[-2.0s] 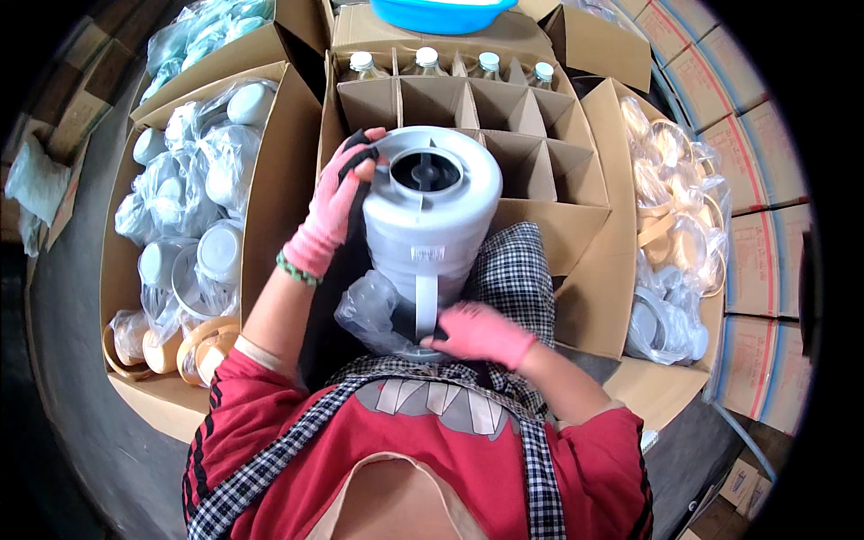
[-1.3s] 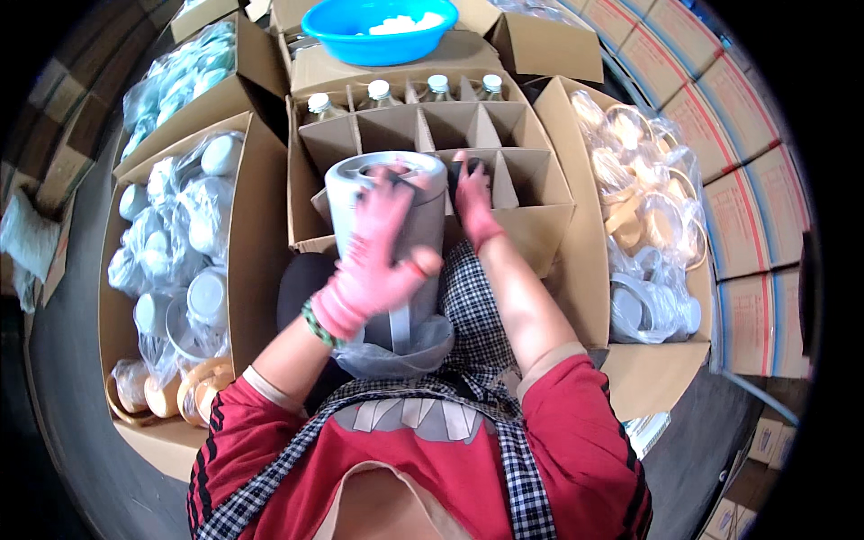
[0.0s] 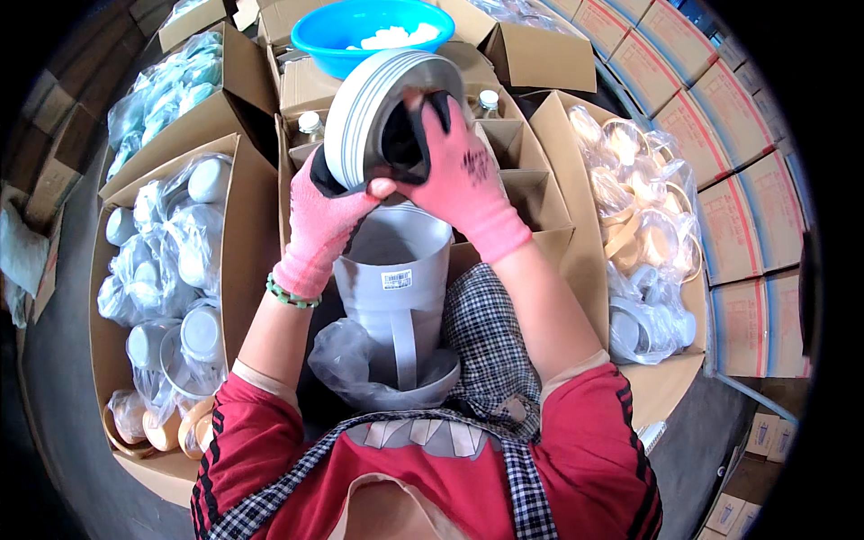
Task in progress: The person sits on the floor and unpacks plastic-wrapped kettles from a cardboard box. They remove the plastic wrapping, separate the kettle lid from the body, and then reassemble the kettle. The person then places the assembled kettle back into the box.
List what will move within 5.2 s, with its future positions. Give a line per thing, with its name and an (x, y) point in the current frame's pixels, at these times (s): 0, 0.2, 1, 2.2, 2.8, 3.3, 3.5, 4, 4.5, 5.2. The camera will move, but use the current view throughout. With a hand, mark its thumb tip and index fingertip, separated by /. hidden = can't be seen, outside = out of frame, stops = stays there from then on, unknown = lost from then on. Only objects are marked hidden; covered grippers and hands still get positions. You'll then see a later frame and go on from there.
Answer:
gray round kettle cap with black center: (391, 124) (386, 111) (350, 145) (210, 231) (259, 263) (266, 270) (269, 252) (389, 224) (382, 225) (398, 222)
silver glass vacuum liner: (487, 108) (487, 108) (500, 126) (320, 112) (370, 217) (382, 247) (382, 248) hidden hidden hidden
left hand: (392, 185)/(362, 147) (370, 159)/(341, 134) (322, 167)/(333, 165) (264, 162)/(278, 142) (286, 230)/(308, 202) (304, 217)/(327, 199) (289, 212)/(293, 191) (364, 257)/(339, 198) (323, 209)/(341, 197) (339, 212)/(337, 203)
right hand: (385, 164)/(424, 114) (403, 106)/(395, 145) (484, 117)/(499, 102) (439, 210)/(450, 159) (412, 242)/(415, 178) (388, 271)/(403, 234) (380, 226)/(402, 217) (448, 183)/(422, 184) (447, 198)/(439, 182) (468, 187)/(451, 182)

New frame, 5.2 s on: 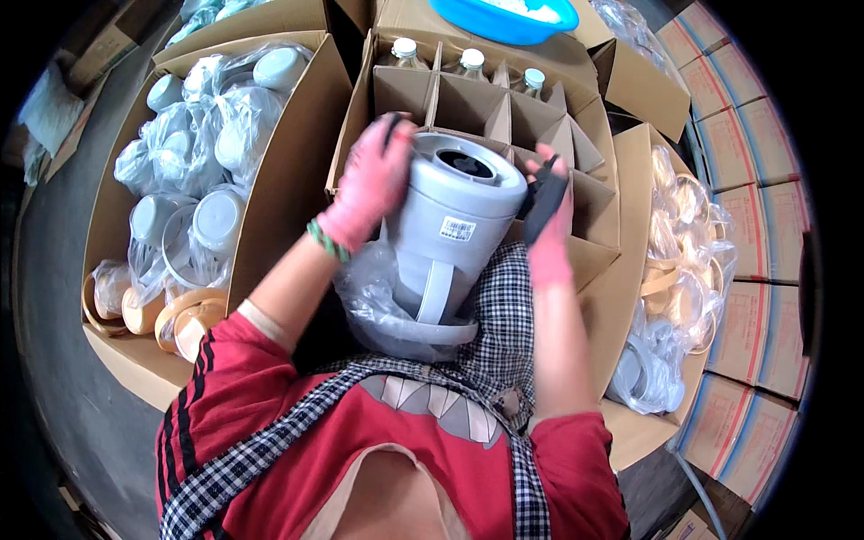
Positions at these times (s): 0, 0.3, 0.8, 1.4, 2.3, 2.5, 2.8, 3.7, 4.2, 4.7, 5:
gray plastic kettle body: (443, 246) (440, 242) (430, 245) (434, 257) (427, 258) (431, 265) (437, 259) (489, 282) (449, 258) (404, 313) (404, 313)
gray round kettle cap with black center: (463, 170) (462, 171) (449, 168) (487, 213) (494, 223) (496, 234) (481, 207) (598, 224) (510, 175) (502, 170) (497, 167)
clear plastic bag: (371, 297) (371, 297) (371, 297) (371, 297) (371, 297) (371, 297) (371, 297) (262, 231) (185, 97) (416, 150) (423, 132)
left hand: (408, 138)/(405, 129) (411, 141)/(406, 129) (423, 148)/(431, 134) (430, 147)/(457, 167) (446, 154)/(455, 181) (448, 156)/(459, 180) (439, 140)/(456, 165) (109, 168)/(121, 154) (122, 177)/(113, 158) (291, 307)/(316, 248) (194, 210)/(220, 120)
right hand: (546, 165)/(526, 154) (541, 171)/(522, 160) (509, 169)/(497, 164) (523, 215)/(512, 197) (506, 223)/(498, 218) (507, 240)/(507, 227) (468, 210)/(494, 211) (503, 352)/(490, 364) (469, 323)/(484, 317) (493, 214)/(523, 167) (448, 280)/(428, 241)

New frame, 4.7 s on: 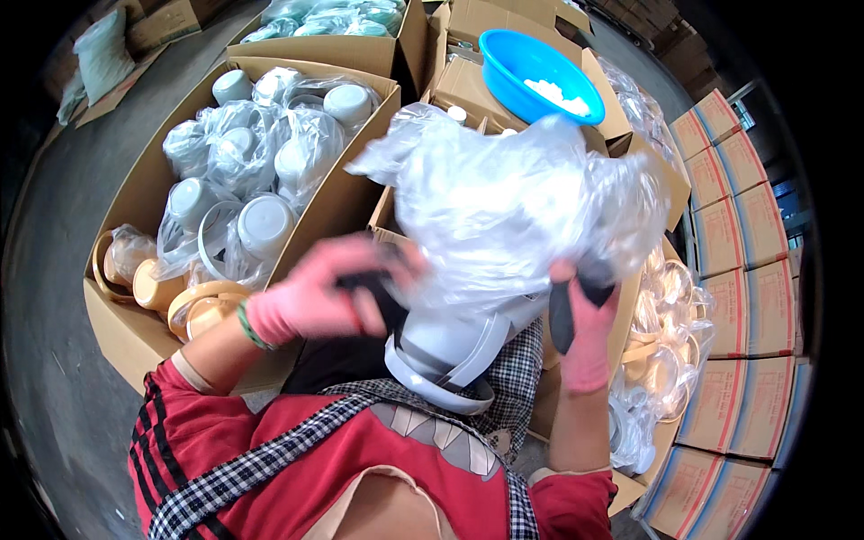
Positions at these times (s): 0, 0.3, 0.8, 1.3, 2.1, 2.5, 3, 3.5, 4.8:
gray plastic kettle body: (459, 331) (459, 331) (459, 331) (459, 331) (486, 297) (474, 286) (427, 272) (354, 252) (112, 195)
clear plastic bag: (506, 209) (505, 197) (404, 243) (521, 141) (497, 229) (535, 215) (370, 201) (313, 207) (98, 202)
left hand: (371, 305)/(404, 263) (346, 192)/(352, 130) (342, 119)/(339, 111) (456, 185)/(463, 160) (406, 383)/(434, 360) (477, 379)/(482, 354) (400, 234)/(418, 195) (367, 246)/(370, 205) (86, 233)/(76, 233)
right hand: (541, 268)/(563, 239) (489, 317)/(490, 279) (520, 329)/(507, 318) (564, 261)/(557, 252) (459, 375)/(498, 319) (458, 426)/(479, 388) (525, 354)/(545, 329) (549, 326)/(544, 261) (277, 179)/(278, 189)

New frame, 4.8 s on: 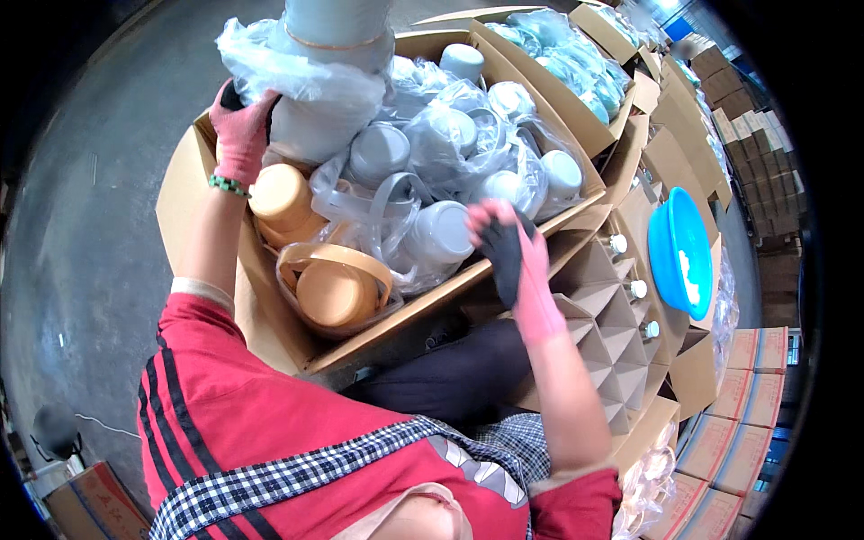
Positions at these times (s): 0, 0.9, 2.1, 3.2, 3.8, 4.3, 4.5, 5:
gray plastic kettle body: (328, 74) (338, 98) (373, 161) hidden hidden hidden hidden hidden
clear plastic bag: (308, 67) (328, 129) (345, 176) hidden hidden hidden hidden hidden
peach plastic kettle: (603, 499) (603, 499) (603, 499) (603, 499) (607, 500) (658, 532) (653, 480) (588, 445)
left hand: (279, 83)/(264, 74) (322, 117)/(314, 107) (294, 128)/(267, 104) (497, 322)/(527, 306) (501, 421)/(512, 410) (547, 421)/(559, 412) (615, 349)/(611, 368) (519, 330)/(539, 367)
right hand: (503, 202)/(487, 203) (336, 145)/(351, 118) (537, 420)/(549, 407) (558, 460)/(569, 458) (605, 492)/(596, 487) outside (606, 502)/(641, 498) (586, 500)/(593, 482)

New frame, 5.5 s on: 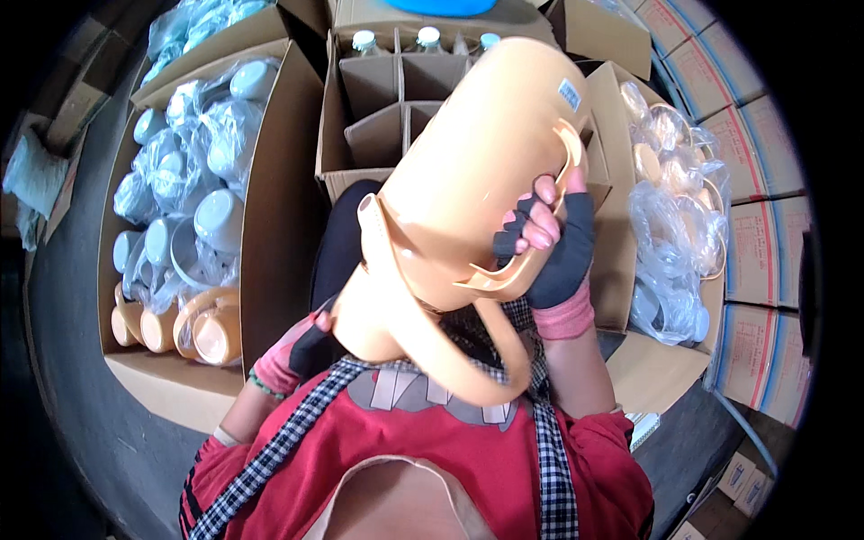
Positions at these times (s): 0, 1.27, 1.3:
peach plastic kettle: (466, 196) (417, 198) (423, 203)
left hand: (332, 312)/(363, 282) (380, 333)/(369, 305) (382, 335)/(371, 307)
right hand: (575, 168)/(556, 198) (415, 276)/(408, 293) (413, 279)/(407, 295)

